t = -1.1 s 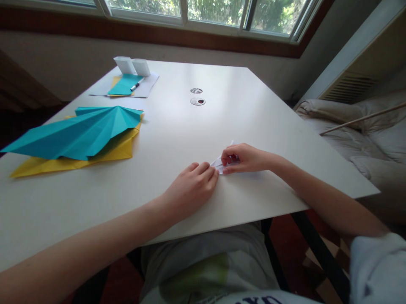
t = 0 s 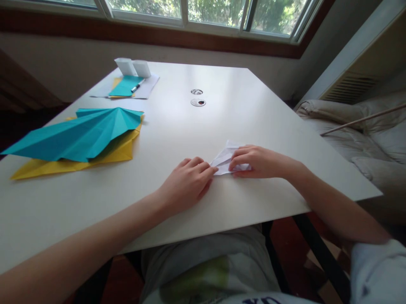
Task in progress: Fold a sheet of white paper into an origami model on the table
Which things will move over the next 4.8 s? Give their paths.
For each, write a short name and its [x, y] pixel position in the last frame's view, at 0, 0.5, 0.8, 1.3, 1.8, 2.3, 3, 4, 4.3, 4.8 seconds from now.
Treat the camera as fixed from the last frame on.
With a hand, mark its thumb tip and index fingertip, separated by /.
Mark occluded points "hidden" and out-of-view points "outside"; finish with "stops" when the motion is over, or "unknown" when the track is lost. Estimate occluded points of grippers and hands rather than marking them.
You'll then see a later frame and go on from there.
white folded origami paper: [226, 162] [221, 153] [219, 153] [219, 154] [218, 153] [217, 153] [217, 139] [206, 164] [210, 155] [209, 159]
left hand: [211, 179]/[218, 173] [210, 160]/[209, 162] [212, 162]/[212, 161] [213, 165]/[210, 164] [211, 165]/[211, 167] [207, 164]/[209, 165] [194, 143]/[189, 142] [197, 157]/[195, 154] [202, 171]/[204, 157] [201, 181]/[203, 163]
right hand: [235, 175]/[232, 173] [227, 160]/[227, 157] [223, 161]/[223, 159] [223, 163]/[223, 163] [222, 165]/[222, 165] [224, 166]/[220, 159] [242, 149]/[236, 126] [227, 174]/[221, 168] [224, 175]/[218, 161] [230, 166]/[222, 163]

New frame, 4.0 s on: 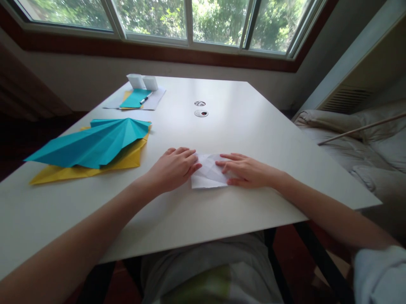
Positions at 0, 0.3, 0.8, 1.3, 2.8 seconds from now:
white folded origami paper: [209, 171] [213, 163] [212, 167] [212, 167] [216, 169]
left hand: [201, 165]/[199, 162] [205, 178]/[207, 165] [204, 188]/[206, 170] [204, 187]/[204, 172] [204, 160]/[203, 165]
right hand: [229, 181]/[223, 175] [226, 182]/[220, 169] [232, 173]/[224, 170] [231, 177]/[225, 173] [224, 158]/[227, 164]

